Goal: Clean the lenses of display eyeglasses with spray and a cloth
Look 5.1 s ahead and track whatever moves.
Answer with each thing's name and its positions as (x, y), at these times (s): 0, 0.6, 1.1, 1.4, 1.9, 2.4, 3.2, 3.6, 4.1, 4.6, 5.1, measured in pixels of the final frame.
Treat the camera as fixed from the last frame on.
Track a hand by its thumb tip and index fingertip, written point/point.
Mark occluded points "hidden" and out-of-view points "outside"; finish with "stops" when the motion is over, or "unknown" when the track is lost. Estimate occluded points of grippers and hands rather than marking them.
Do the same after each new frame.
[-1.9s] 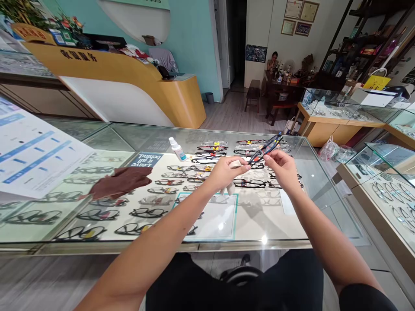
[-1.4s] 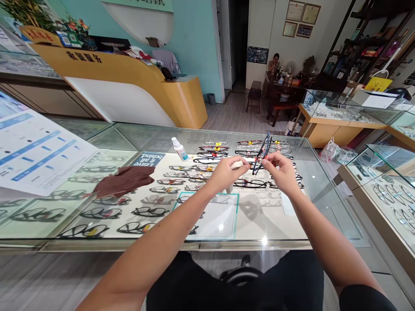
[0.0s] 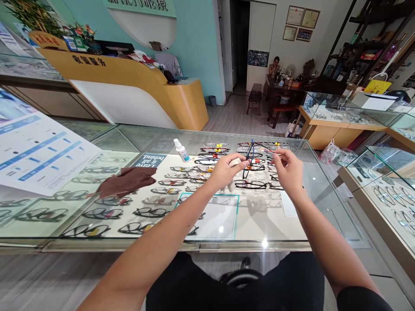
dark-framed eyeglasses: (250, 158) (255, 162) (250, 158) (242, 152) (249, 159) (259, 156) (260, 156) (266, 153) (271, 146) (263, 160) (257, 163)
small white spray bottle: (182, 151) (182, 151) (182, 151) (182, 151) (182, 151) (182, 151) (179, 145) (179, 145) (204, 138) (227, 152) (231, 154)
beige cleaning cloth: (232, 175) (235, 178) (234, 178) (230, 174) (234, 177) (232, 175) (198, 157) (197, 158) (211, 163) (232, 176) (230, 175)
left hand: (252, 161)/(246, 164) (257, 166)/(251, 168) (254, 161)/(247, 163) (246, 152)/(240, 156) (255, 161)/(248, 163) (245, 157)/(242, 159) (190, 141)/(180, 140) (193, 142)/(184, 143) (214, 136)/(211, 138) (237, 148)/(232, 153) (225, 142)/(235, 160)
right hand: (273, 154)/(273, 154) (257, 163)/(273, 147) (265, 165)/(272, 145) (263, 168)/(264, 152) (245, 175)/(248, 160) (249, 171)/(248, 162) (253, 169)/(251, 160) (258, 164)/(256, 158) (262, 159)/(260, 152) (256, 168)/(253, 167) (252, 174)/(246, 172)

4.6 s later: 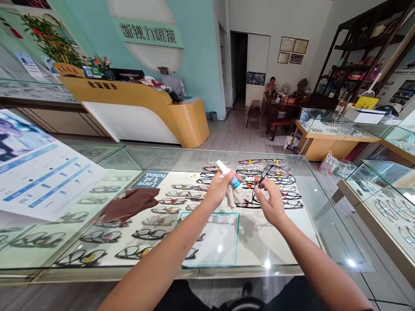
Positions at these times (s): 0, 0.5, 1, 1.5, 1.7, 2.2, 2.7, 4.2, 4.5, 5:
dark-framed eyeglasses: (262, 179) (257, 183) (249, 192) (263, 180) (261, 182) (270, 179) (267, 179) (265, 179) (263, 181) (263, 182)
small white spray bottle: (228, 175) (232, 176) (232, 181) (236, 184) (240, 188) (184, 155) (186, 164) (186, 170) stops
beige cleaning cloth: (232, 196) (230, 196) (234, 193) (231, 186) (235, 190) hidden hidden (243, 188) (242, 190) (246, 190)
left hand: (237, 169)/(232, 173) (226, 164)/(236, 179) (243, 176)/(238, 180) (247, 181)/(241, 182) (250, 185)/(244, 185) (193, 157)/(189, 156) (192, 168)/(189, 165) (246, 177)/(243, 176) (247, 178)/(243, 180) (245, 175)/(238, 174)
right hand: (256, 187)/(253, 185) (252, 193)/(246, 191) (245, 200)/(237, 198) (260, 189)/(249, 183) (258, 190)/(248, 184) (264, 183)/(259, 177) (261, 185)/(256, 179) (263, 184)/(255, 182) (261, 186)/(252, 183) (263, 185)/(252, 183)

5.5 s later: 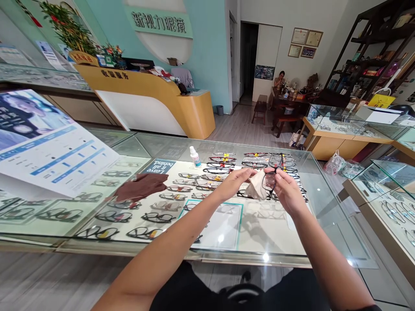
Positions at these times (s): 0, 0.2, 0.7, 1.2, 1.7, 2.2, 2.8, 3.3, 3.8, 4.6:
dark-framed eyeglasses: (273, 172) (272, 173) (270, 172) (269, 172) (272, 169) (261, 163) (256, 158) (267, 166) (267, 166) (270, 171)
beige cleaning cloth: (257, 185) (258, 186) (253, 183) (252, 185) (256, 187) (252, 182) (258, 176) (259, 182) (261, 183) (263, 188)
left hand: (254, 169)/(260, 178) (254, 171)/(268, 179) (250, 165)/(260, 174) (252, 169)/(257, 176) (260, 177)/(254, 180) (255, 172)/(251, 178) (252, 165)/(245, 171) (259, 174)/(253, 176) (259, 174)/(252, 176) (264, 182)/(259, 185)
right hand: (275, 173)/(265, 173) (272, 175)/(262, 175) (270, 178)/(260, 174) (266, 178)/(258, 178) (267, 181)/(257, 175) (262, 183)/(263, 177) (279, 180)/(275, 179) (267, 178)/(268, 183) (269, 177)/(271, 184) (268, 177)/(265, 186)

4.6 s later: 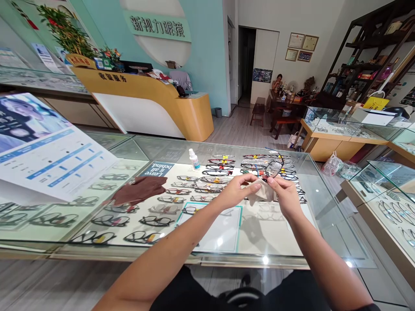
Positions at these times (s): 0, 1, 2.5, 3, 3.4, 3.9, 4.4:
dark-framed eyeglasses: (269, 173) (267, 174) (260, 152) (272, 140) (275, 132) (263, 107) (264, 113)
beige cleaning cloth: (262, 190) (261, 197) (264, 170) (276, 154) (279, 150) (269, 142) (266, 135)
left hand: (264, 184)/(258, 187) (267, 189)/(264, 186) (266, 158)/(255, 153) unknown
right hand: (267, 178)/(264, 188) (266, 179)/(255, 183) (266, 163)/(261, 163) (278, 149)/(274, 151) (281, 141)/(276, 143) (270, 129)/(261, 130) (269, 136)/(264, 139)

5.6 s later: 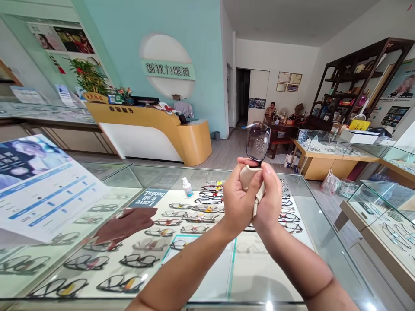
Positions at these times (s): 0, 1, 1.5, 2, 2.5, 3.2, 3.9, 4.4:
dark-framed eyeglasses: (258, 154) (267, 148) (266, 148) (264, 145) (263, 144) (251, 152) (253, 153) (247, 146)
beige cleaning cloth: (252, 183) (264, 180) (263, 181) (261, 180) (258, 176) (245, 166) (247, 167) (249, 170)
left hand: (270, 168)/(257, 168) (276, 165)/(268, 164) (268, 156)/(268, 167) (268, 164)/(263, 161) (257, 152)/(262, 162) (253, 150)/(249, 158) (249, 144)/(247, 160) (259, 152)/(250, 160)
right hand: (261, 163)/(242, 167) (269, 150)/(257, 153) (265, 150)/(255, 154) (265, 147)/(253, 151) (262, 149)/(249, 154) (253, 158)/(259, 176) (254, 162)/(262, 180) (257, 161)/(259, 181)

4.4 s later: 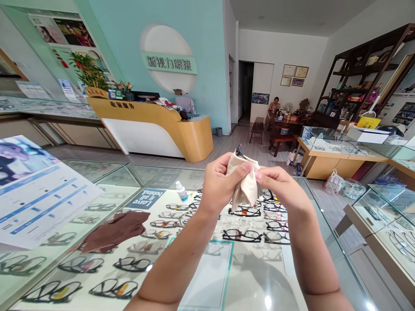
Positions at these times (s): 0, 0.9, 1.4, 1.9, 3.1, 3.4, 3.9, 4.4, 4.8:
dark-framed eyeglasses: (241, 154) (239, 151) (240, 152) (262, 162) (265, 176) (249, 155) (254, 154) (252, 153) (249, 153)
beige cleaning cloth: (243, 180) (241, 175) (241, 177) (234, 162) (226, 172) (205, 167) (207, 167) (209, 168) (206, 170)
left hand: (255, 161)/(246, 167) (244, 152)/(244, 164) (253, 160)/(247, 163) (225, 138)/(233, 148) (261, 180)/(246, 154) (242, 162)/(221, 144) (238, 161)/(221, 143) (240, 160)/(224, 146) (239, 162)/(222, 143)
right hand: (251, 174)/(255, 193) (246, 176)/(256, 194) (252, 173)/(254, 191) (264, 155)/(254, 174) (275, 161)/(264, 180) (267, 170)/(275, 152) (272, 165)/(281, 147) (271, 164)/(280, 149) (268, 165)/(272, 150)

